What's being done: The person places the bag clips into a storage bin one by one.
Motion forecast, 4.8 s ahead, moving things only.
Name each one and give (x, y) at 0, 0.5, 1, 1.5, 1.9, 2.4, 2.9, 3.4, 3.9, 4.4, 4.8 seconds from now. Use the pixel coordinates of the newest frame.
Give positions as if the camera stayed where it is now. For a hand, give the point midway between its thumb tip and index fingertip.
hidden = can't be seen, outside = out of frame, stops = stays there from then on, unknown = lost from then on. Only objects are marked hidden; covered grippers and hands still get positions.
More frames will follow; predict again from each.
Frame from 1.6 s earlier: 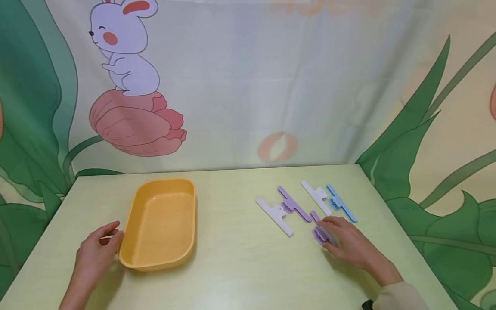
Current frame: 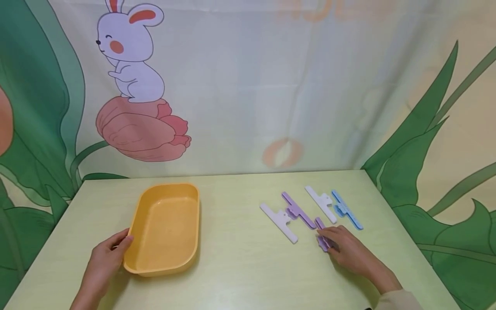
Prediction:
purple bag clip: (325, 239) (333, 235) (341, 224) (332, 218) (322, 212) (299, 209) (277, 208) (255, 206) (233, 206) (212, 206) (194, 206)
right hand: (308, 230) (314, 219) (322, 209) (317, 203) (307, 199) (286, 196) (265, 195) (246, 193) (227, 194) (207, 193) (191, 193)

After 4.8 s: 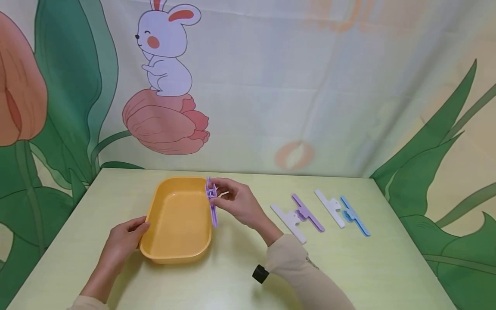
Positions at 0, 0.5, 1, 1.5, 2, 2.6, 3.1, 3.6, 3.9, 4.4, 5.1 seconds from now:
purple bag clip: (212, 200) (200, 201) (186, 202) (174, 207) (170, 214) (169, 221) (173, 227) stops
right hand: (209, 187) (198, 187) (186, 190) (175, 193) (170, 199) (168, 206) (168, 207) (168, 206) (169, 204) (177, 200) (196, 197)

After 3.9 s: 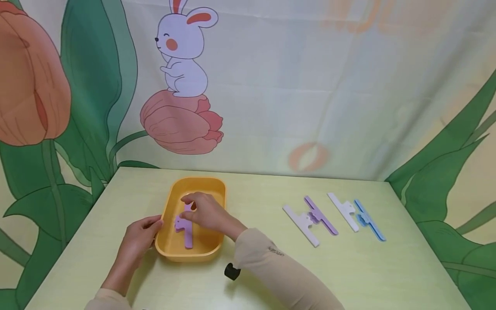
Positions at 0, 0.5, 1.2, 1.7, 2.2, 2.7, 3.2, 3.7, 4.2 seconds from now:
right hand: (183, 202) (191, 199) (210, 197) (226, 192) (244, 190) (261, 188) (278, 187) (299, 188) (315, 188)

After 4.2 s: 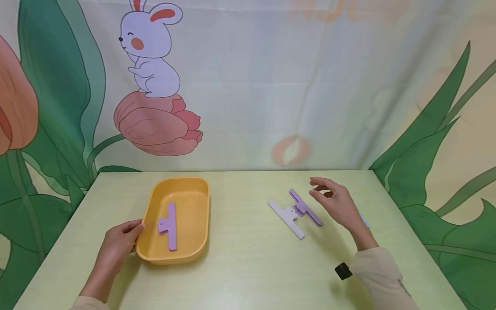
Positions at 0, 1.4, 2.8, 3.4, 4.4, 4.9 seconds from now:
purple bag clip: (305, 208) (305, 208) (302, 207) (303, 206) (308, 207) (313, 200)
right hand: (297, 182) (297, 188) (290, 201) (290, 201) (295, 198) (298, 191)

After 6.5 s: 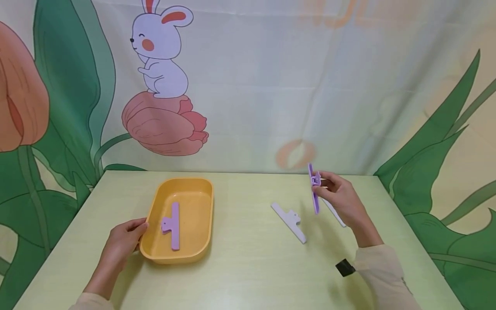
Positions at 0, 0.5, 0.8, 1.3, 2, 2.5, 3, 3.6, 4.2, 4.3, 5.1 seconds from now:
purple bag clip: (315, 187) (301, 187) (291, 187) (271, 187) (244, 191) (226, 195) (205, 200) (190, 204) (182, 205) (182, 207) (183, 214)
right hand: (300, 178) (288, 179) (278, 179) (261, 180) (236, 183) (220, 188) (202, 192) (188, 195) (180, 198) (180, 198) (180, 206)

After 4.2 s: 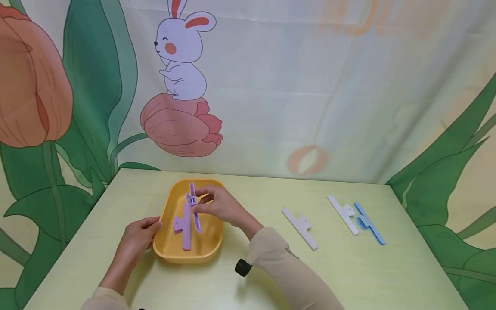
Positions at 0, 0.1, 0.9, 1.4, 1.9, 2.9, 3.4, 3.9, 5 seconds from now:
purple bag clip: (194, 206) (194, 208) (194, 214) (196, 222) stops
right hand: (193, 198) (193, 198) (192, 206) (191, 207) (190, 206) (213, 199) (224, 196) (238, 193) (279, 194)

